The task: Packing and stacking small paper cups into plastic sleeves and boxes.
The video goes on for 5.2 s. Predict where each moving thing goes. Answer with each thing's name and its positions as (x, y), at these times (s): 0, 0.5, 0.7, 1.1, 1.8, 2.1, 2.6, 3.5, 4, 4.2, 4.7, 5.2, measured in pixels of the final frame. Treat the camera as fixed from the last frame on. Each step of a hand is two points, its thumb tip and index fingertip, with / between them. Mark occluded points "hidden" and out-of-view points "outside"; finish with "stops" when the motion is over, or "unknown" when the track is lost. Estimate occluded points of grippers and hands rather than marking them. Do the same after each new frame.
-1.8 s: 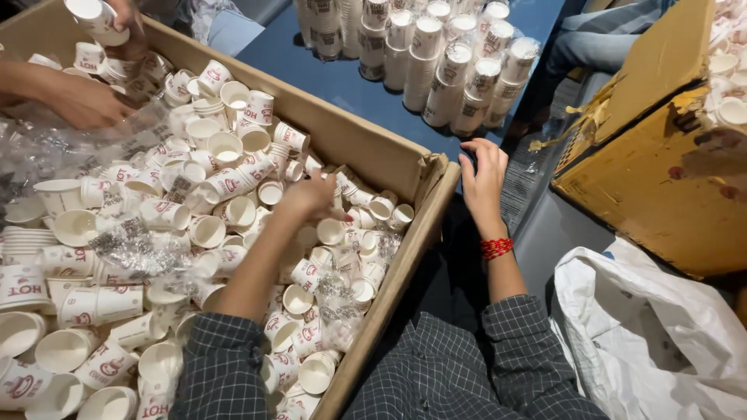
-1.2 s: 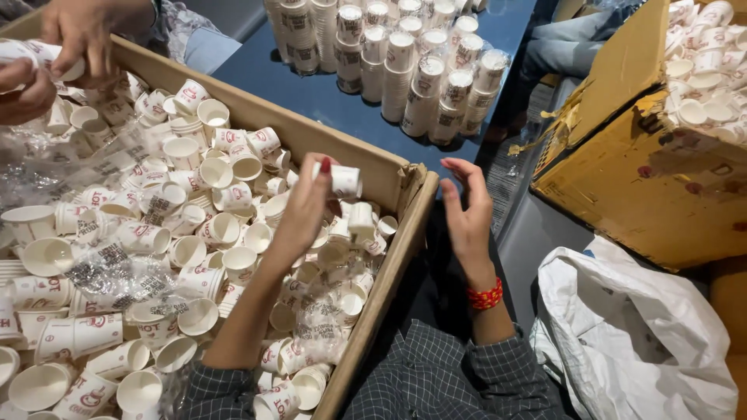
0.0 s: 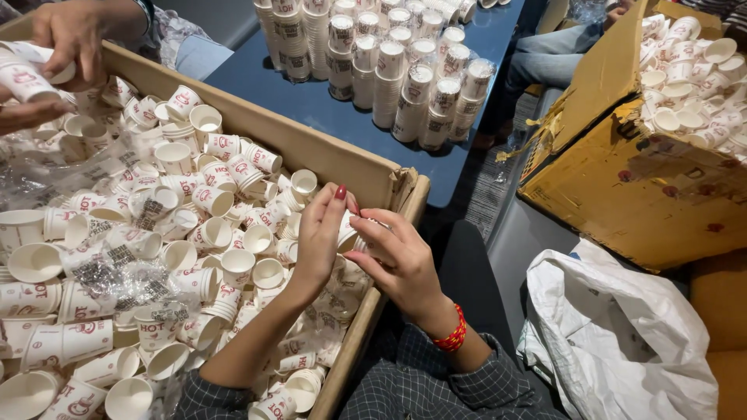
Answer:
stack of white paper cups: (349, 233) (366, 235) (373, 223) (368, 230) (374, 222) (393, 222) (392, 252) (369, 242) (397, 243) (396, 245) (376, 242) (385, 240)
left hand: (337, 192)/(348, 210) (345, 221)/(372, 218) (339, 205)/(372, 212) (362, 266)/(363, 248) (358, 245)/(360, 202) (355, 220)/(348, 194) (355, 241)/(367, 222) (352, 246)/(358, 224) (337, 209)/(357, 196) (372, 232)/(394, 215) (350, 248)/(353, 214) (327, 176)/(330, 176)
right hand: (351, 256)/(359, 222) (346, 257)/(365, 245) (351, 247)/(368, 227) (356, 247)/(369, 229) (364, 238)/(372, 215) (373, 236)/(382, 215) (373, 268)/(415, 242) (347, 257)/(358, 218) (370, 261)/(415, 232) (367, 263)/(413, 229) (350, 255)/(379, 218) (357, 255)/(396, 227)

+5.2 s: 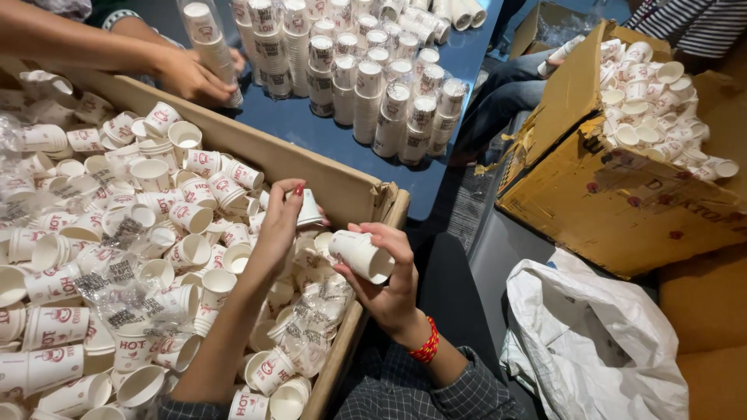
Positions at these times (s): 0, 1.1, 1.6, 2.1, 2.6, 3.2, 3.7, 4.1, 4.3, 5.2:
stack of white paper cups: (362, 255) (362, 247) (359, 249) (350, 252) (378, 246) (376, 251) (376, 262) (414, 247) (402, 251) (381, 250)
short stack of paper cups: hidden hidden hidden hidden (301, 213) (315, 227) hidden hidden hidden hidden
white paper cup with red print: hidden hidden hidden hidden (331, 210) (359, 209) (369, 224) (340, 232) (352, 247) hidden
left hand: (305, 193)/(308, 193) (340, 233)/(354, 211) (328, 228)/(331, 217) (332, 265)/(328, 239) (292, 207)/(313, 193) (288, 210)/(335, 206) (333, 238)/(383, 244) (360, 240)/(337, 233) (365, 259)/(348, 244) (339, 225)/(329, 201)
right hand: (334, 271)/(372, 242) (347, 265)/(374, 230) (342, 262)/(370, 230) (332, 264)/(363, 231) (356, 262)/(387, 229) (354, 267)/(387, 233) (338, 283)/(388, 233) (383, 257)/(433, 233) (375, 263)/(414, 227) (369, 274)/(394, 239)

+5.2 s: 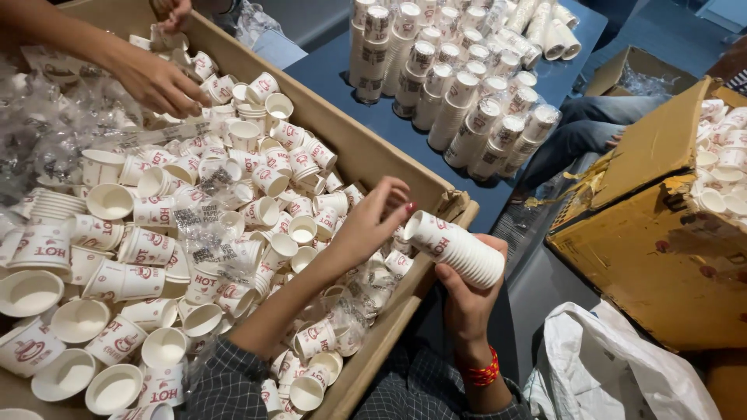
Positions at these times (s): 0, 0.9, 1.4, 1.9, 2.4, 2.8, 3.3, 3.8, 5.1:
stack of white paper cups: (455, 249) (445, 248) (455, 255) (456, 243) (456, 239) (455, 239) (462, 276) (549, 200) (499, 180)
left hand: (414, 215)/(407, 191) (366, 200)/(375, 189) (427, 238)/(446, 215) (366, 248)/(360, 231) (375, 212)/(384, 187) (379, 224)/(396, 195) (454, 301)/(447, 221) (383, 214)/(378, 190) (241, 189)/(241, 163)
right hand: (439, 268)/(468, 242) (431, 263)/(464, 237) (423, 265)/(469, 240) (446, 255)/(475, 233) (445, 253)/(474, 231) (443, 255)/(472, 233) (428, 284)/(435, 253) (500, 208)/(529, 200) (549, 225)/(583, 213)

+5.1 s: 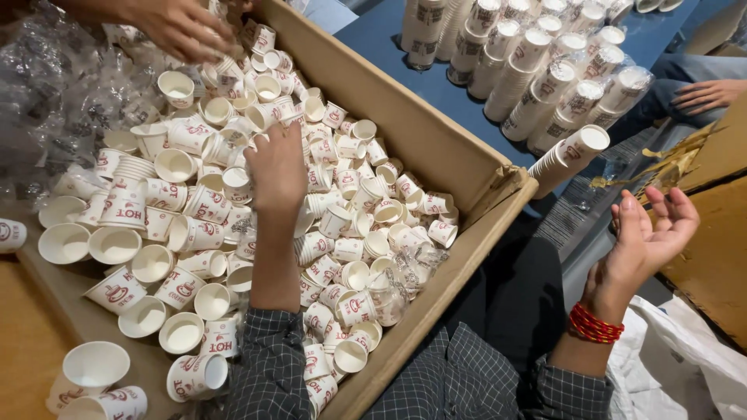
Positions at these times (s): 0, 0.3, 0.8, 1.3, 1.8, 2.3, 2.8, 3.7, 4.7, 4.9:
clear plastic sleeve: hidden hidden (551, 250) (571, 224) (508, 152) (533, 196) (565, 133) (565, 138) (581, 140) (584, 144)
left hand: (292, 151)/(293, 125) (277, 141)/(292, 111) (579, 184)/(574, 177) (616, 182)/(600, 179) (530, 162)/(516, 117) (566, 128)/(570, 139) (565, 121)/(565, 115) (544, 137)/(556, 126) (546, 144)/(562, 137) (547, 146)/(563, 136)
right hand: (629, 203)/(676, 192) (638, 200)/(677, 190) (621, 233)/(591, 189) (625, 205)/(606, 180) (572, 177)/(562, 177) (607, 140)/(593, 137) (625, 123)/(617, 126) (586, 154)/(585, 142) (583, 165)/(584, 155) (584, 161)/(588, 149)

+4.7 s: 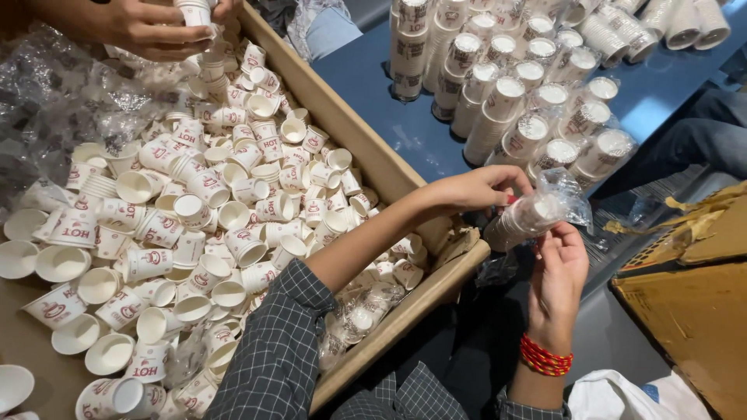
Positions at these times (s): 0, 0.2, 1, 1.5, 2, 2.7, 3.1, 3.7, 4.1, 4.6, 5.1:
stack of white paper cups: (521, 220) (523, 221) (524, 210) (522, 212) (547, 229) (602, 236) (538, 229) (534, 220) (493, 240) (490, 255) (527, 348)
clear plastic sleeve: (549, 204) (551, 209) (532, 198) (528, 200) (560, 234) (629, 234) (573, 194) (541, 196) (507, 214) (504, 211) (535, 286)
short stack of paper cups: hidden hidden hidden hidden hidden hidden hidden (469, 347) (485, 357) (506, 370) outside
left hand: (514, 203)/(531, 197) (514, 205)/(532, 197) (503, 201)/(532, 183) (518, 219)/(535, 180) (483, 228)/(493, 201) (531, 244)/(566, 211) (529, 288)/(556, 189) (532, 238)/(523, 168) (485, 206)/(507, 176) (480, 245)/(515, 203) (519, 330)/(557, 293)
right hand: (547, 233)/(550, 221) (546, 231)/(554, 215) (538, 230)/(552, 218) (531, 226)/(546, 225) (517, 246)/(532, 234) (552, 250)/(560, 236) (551, 266)/(559, 242) (516, 308)/(542, 284) (463, 328)/(464, 299) (504, 346)/(526, 333) (579, 390)/(633, 357)

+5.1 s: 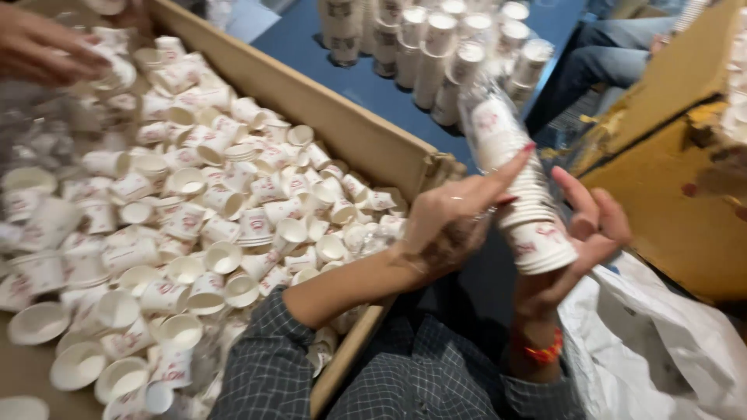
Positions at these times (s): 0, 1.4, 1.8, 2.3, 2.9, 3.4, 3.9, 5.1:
stack of white paper cups: (516, 187) (509, 257) (499, 257) (457, 275) (479, 244) (502, 215) (494, 218) (483, 215)
clear plastic sleeve: (504, 157) (506, 238) (488, 230) (473, 250) (486, 233) (499, 217) (488, 225) (481, 218)
left hand: (499, 203)/(524, 149) (499, 298)/(520, 233) (496, 284)/(504, 245) (492, 230)/(502, 230) (482, 194)/(491, 207) (498, 266)/(510, 202) (499, 262)/(508, 159) (502, 266)/(489, 169)
right hand: (557, 221)/(586, 187) (534, 255)/(549, 230) (495, 274)/(501, 259) (481, 263)/(476, 257) (438, 260)/(441, 241) (535, 236)/(545, 204) (511, 244)/(538, 219) (503, 232)/(509, 230)

